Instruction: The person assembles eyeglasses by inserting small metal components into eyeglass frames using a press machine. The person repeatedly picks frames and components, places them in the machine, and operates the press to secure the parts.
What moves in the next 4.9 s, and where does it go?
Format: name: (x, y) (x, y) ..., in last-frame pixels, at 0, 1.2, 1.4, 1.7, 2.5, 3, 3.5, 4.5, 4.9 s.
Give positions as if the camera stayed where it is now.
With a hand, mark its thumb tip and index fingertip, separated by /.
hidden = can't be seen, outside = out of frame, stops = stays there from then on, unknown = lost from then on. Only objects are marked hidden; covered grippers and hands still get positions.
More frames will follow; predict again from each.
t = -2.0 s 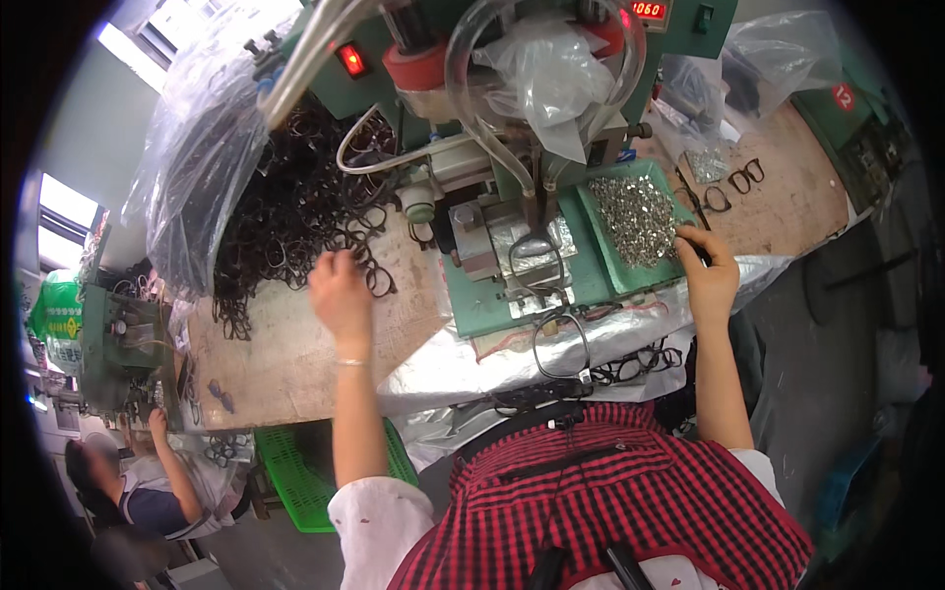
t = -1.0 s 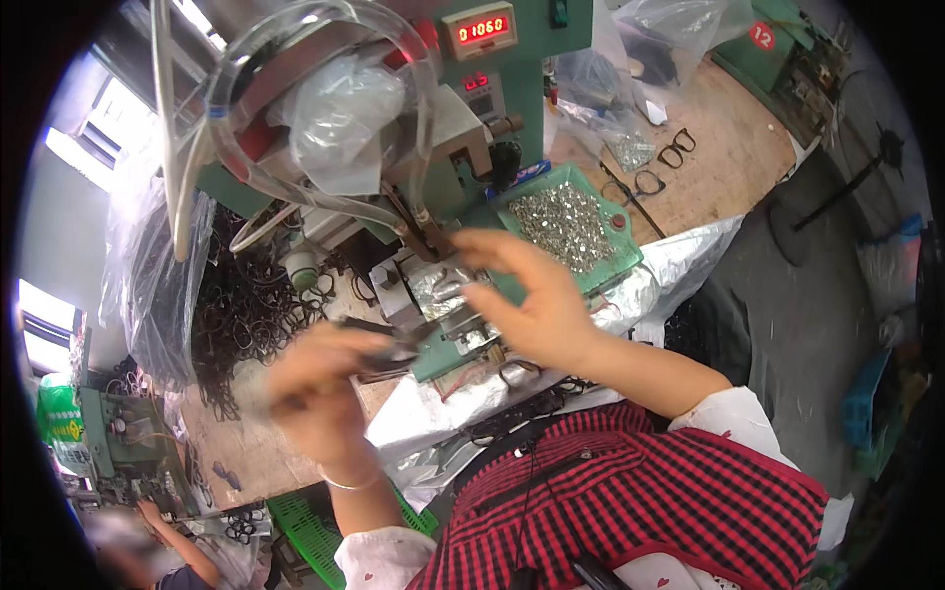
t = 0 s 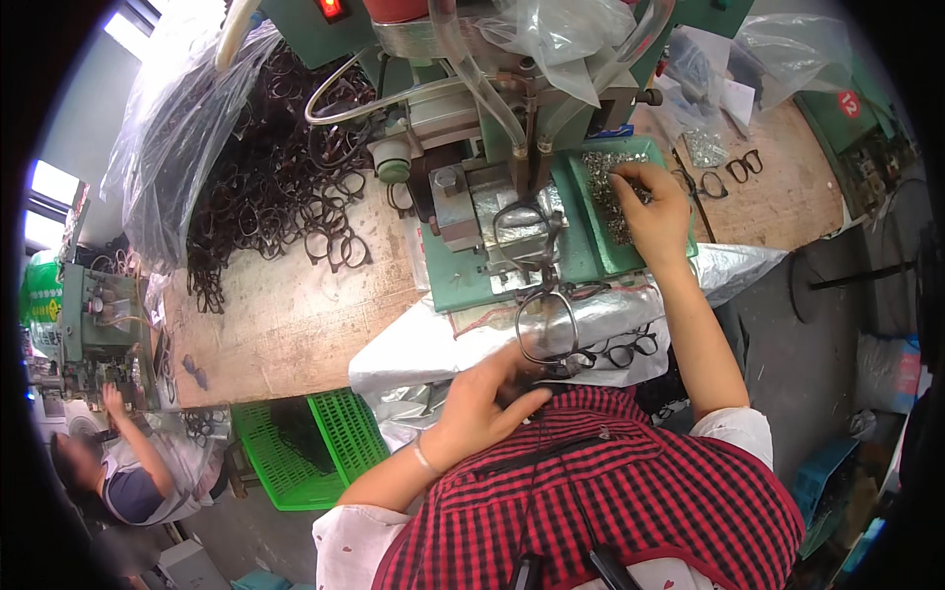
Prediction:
dark tortoiseshell eyeglass frame: hidden (554, 342) (511, 345) (401, 370) (414, 206) (362, 249) (290, 260) (532, 282) (532, 282)
left hand: (518, 388)/(514, 344) (544, 318)/(564, 297) (508, 351)/(527, 334) (454, 313)/(459, 285) (406, 194)/(407, 175) (344, 267)/(347, 238) (415, 219)/(422, 196) (428, 410)/(423, 412) (422, 393)/(430, 380)
right hand: (622, 180)/(624, 171) (535, 193)/(557, 134) (530, 188)/(554, 129) (542, 189)/(549, 151) (646, 180)/(649, 168) (533, 185)/(540, 152) (543, 226)/(559, 144) (638, 186)/(639, 176) (629, 201)/(630, 187)

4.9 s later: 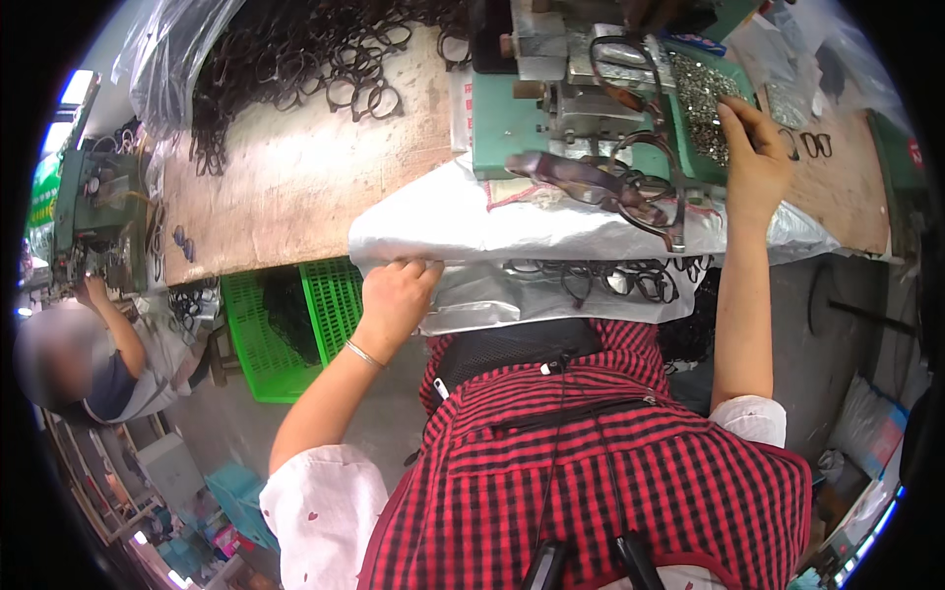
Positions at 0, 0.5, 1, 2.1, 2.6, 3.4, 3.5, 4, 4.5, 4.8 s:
silver foil sheet: (532, 243) (560, 250) (647, 237) (553, 247) (576, 253) (598, 252) stops
dark tortoiseshell eyeglass frame: (638, 125) (638, 125) (638, 125) (638, 125) (638, 125) (669, 220) hidden hidden hidden hidden
dark eyeglass frame: hidden hidden hidden hidden hidden hidden hidden (348, 85) (629, 209) (641, 154)
left hand: (433, 284)/(445, 270) (441, 279)/(441, 271) (436, 165)/(439, 165) (469, 290)/(472, 278) (471, 277)/(471, 275) (347, 100)/(349, 94) (351, 62)/(353, 57) (354, 80)/(348, 83) (617, 188)/(609, 215) (646, 138)/(632, 183)
right hand: (723, 112)/(726, 99) (694, 84)/(692, 66) (645, 22)/outside (613, 318)/(621, 312) (525, 318)/(524, 315) (728, 170)/(711, 165) (731, 134)/(721, 129) (631, 203)/(640, 186) (719, 170)/(735, 161) (718, 127)/(722, 119)

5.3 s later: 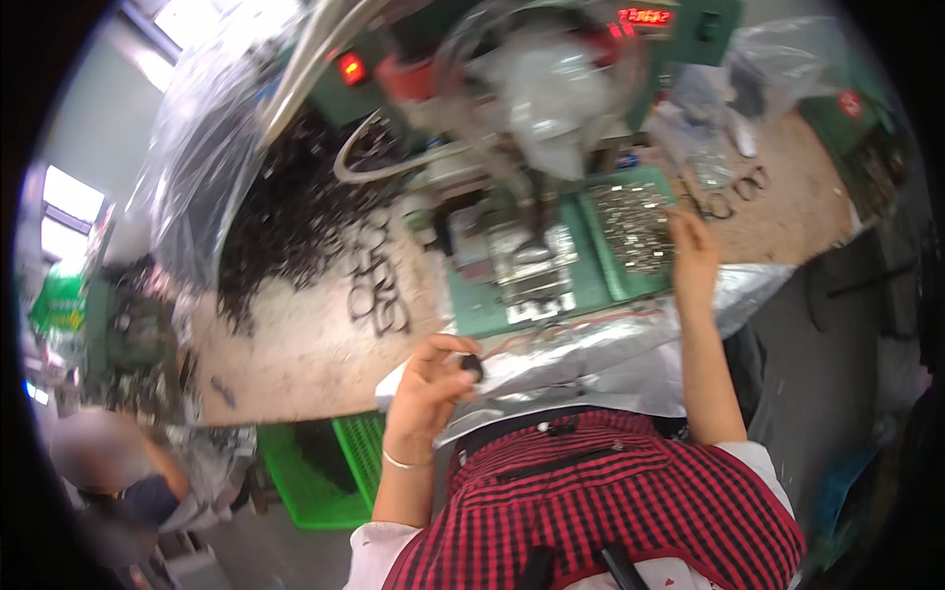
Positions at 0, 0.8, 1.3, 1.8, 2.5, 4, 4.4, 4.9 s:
dark eyeglass frame: hidden (343, 298) (386, 290) (401, 228) (541, 310) (546, 313) (546, 313) hidden
dark eyeglass frame: hidden hidden hidden hidden (371, 287) (348, 265) (431, 380) (550, 314)
left hand: (461, 368)/(456, 348) (317, 274)/(324, 279) (367, 282)/(374, 274) (364, 221)/(370, 193) (542, 327)/(559, 313) (343, 270)/(340, 267) (456, 362)/(466, 350) (536, 345)/(560, 325)
right hand: (668, 222)/(663, 210) (680, 268)/(679, 256) (549, 226)/(564, 184) (536, 231)/(554, 175) (661, 212)/(663, 208) (619, 236)/(615, 225) (549, 229)/(569, 186) (635, 231)/(637, 214)

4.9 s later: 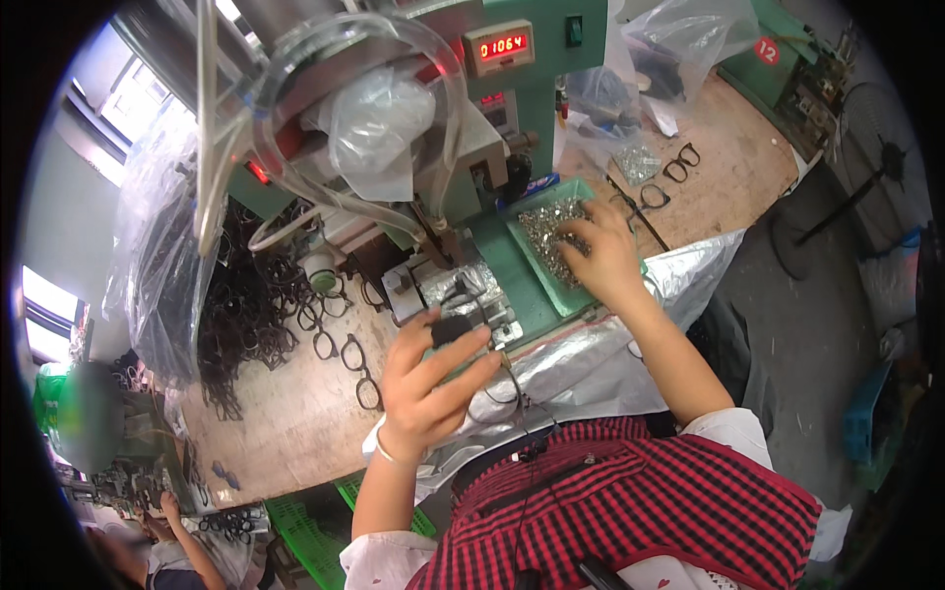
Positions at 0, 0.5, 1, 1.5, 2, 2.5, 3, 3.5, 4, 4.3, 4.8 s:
dark eyeglass frame: hidden hidden hidden (310, 335) (351, 412) (473, 345) (483, 346) stops
dark eyeglass frame: hidden hidden hidden hidden hidden hidden hidden hidden (292, 331) (334, 348) (491, 473)
left hand: (480, 377)/(494, 354) (438, 377)/(437, 358) (261, 328)/(256, 321) (302, 329)/(300, 325) (374, 390)/(380, 371) (480, 378)/(492, 357) (476, 385)/(450, 356) (317, 353)/(319, 340) (280, 331)/(287, 333) (317, 350)/(318, 339) (503, 450)/(511, 439)
right hand: (565, 246)/(563, 229) (567, 229)/(564, 218) (574, 220)/(570, 210) (570, 270)/(564, 256) (472, 271)/(479, 218) (559, 249)/(557, 228) (577, 221)/(576, 213) (562, 218)/(556, 208) (549, 260)/(543, 247) (476, 273)/(482, 225) (491, 283)/(485, 235)

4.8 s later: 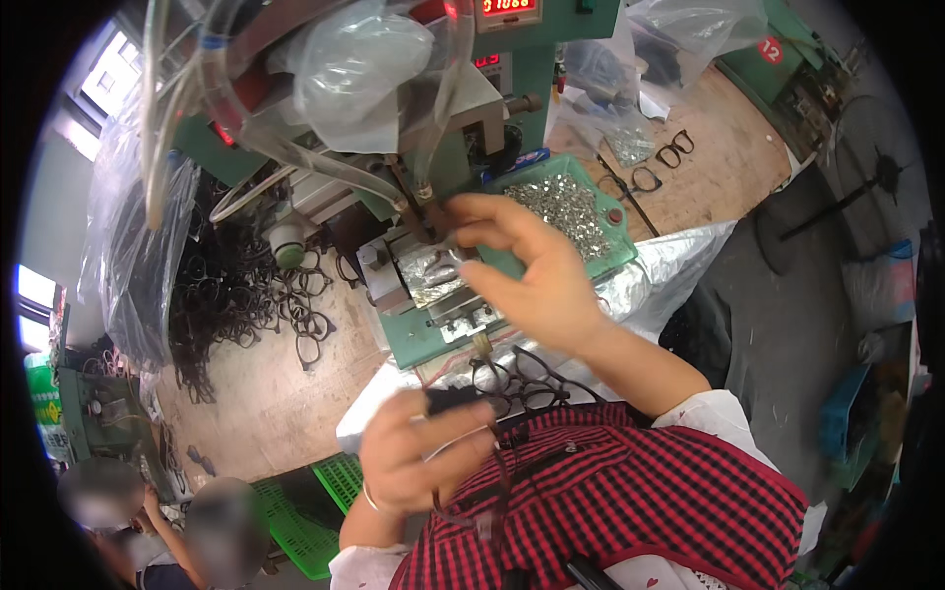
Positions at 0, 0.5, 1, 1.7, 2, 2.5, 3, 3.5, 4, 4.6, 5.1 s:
dark eyeglass frame: (472, 472) (466, 332) (462, 334) (462, 334) (462, 334) (462, 334) hidden hidden hidden hidden hidden
dark eyeglass frame: (310, 338) (310, 338) (310, 338) (306, 328) (296, 340) (299, 327) (462, 328) (445, 332) stops
dark eyeglass frame: hidden hidden hidden hidden hidden hidden (305, 331) (305, 331) (288, 344) (263, 364) (234, 347)
left hand: (484, 445)/(493, 435) (467, 349)/(481, 334) outside (301, 324)/(290, 318) (280, 333)/(281, 330) (324, 319)/(320, 304) (473, 344)/(480, 334) (206, 355)/(190, 348) (239, 315)/(234, 313) (234, 347)/(232, 337) (262, 336)/(257, 330)
right hand: (472, 262)/(466, 209) (529, 236)/(528, 226) (519, 203)/(520, 196) (541, 231)/(533, 221) (456, 245)/(464, 203) (455, 263)/(450, 207) (523, 257)/(525, 241) (509, 239)/(511, 229) (546, 217)/(545, 208) (395, 247)/(402, 204) (402, 290)/(389, 224)

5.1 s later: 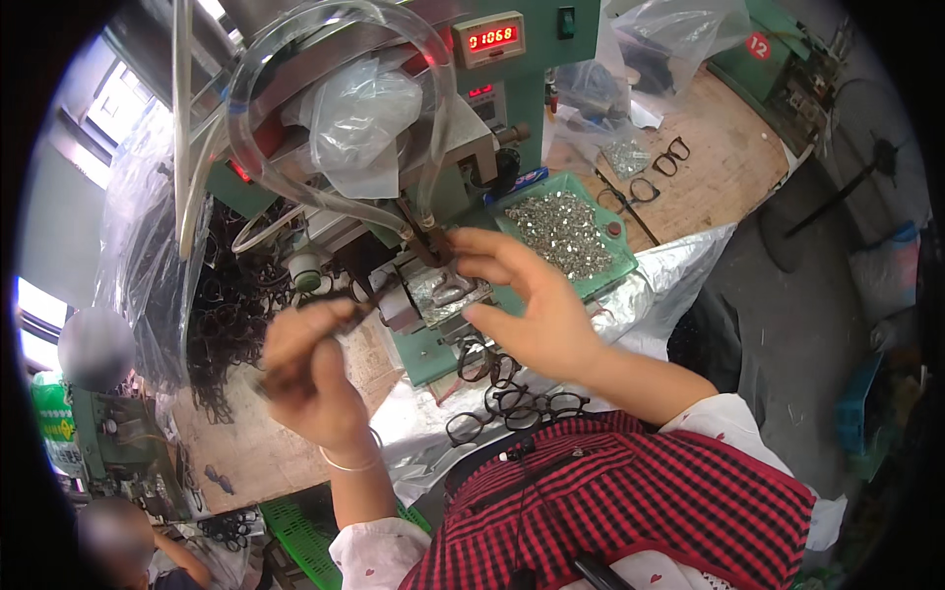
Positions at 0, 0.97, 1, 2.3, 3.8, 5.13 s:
dark eyeglass frame: (314, 348) (472, 348) (472, 348) (472, 348) hidden hidden
dark eyeglass frame: hidden (251, 405) (251, 405) (321, 360) (485, 342) (485, 342)
dark eyeglass frame: hidden hidden hidden hidden (279, 342) (503, 481)
left hand: (346, 339)/(343, 333) (466, 537)/(483, 565) (468, 582)/outside (312, 368)/(317, 350) (281, 353)/(273, 346) (527, 482)/(526, 463)
right hand: (473, 304)/(463, 242) (572, 230)/(574, 221) (568, 227)/(570, 219) (462, 263)/(469, 224) (566, 209)/(564, 201) (448, 278)/(452, 224)

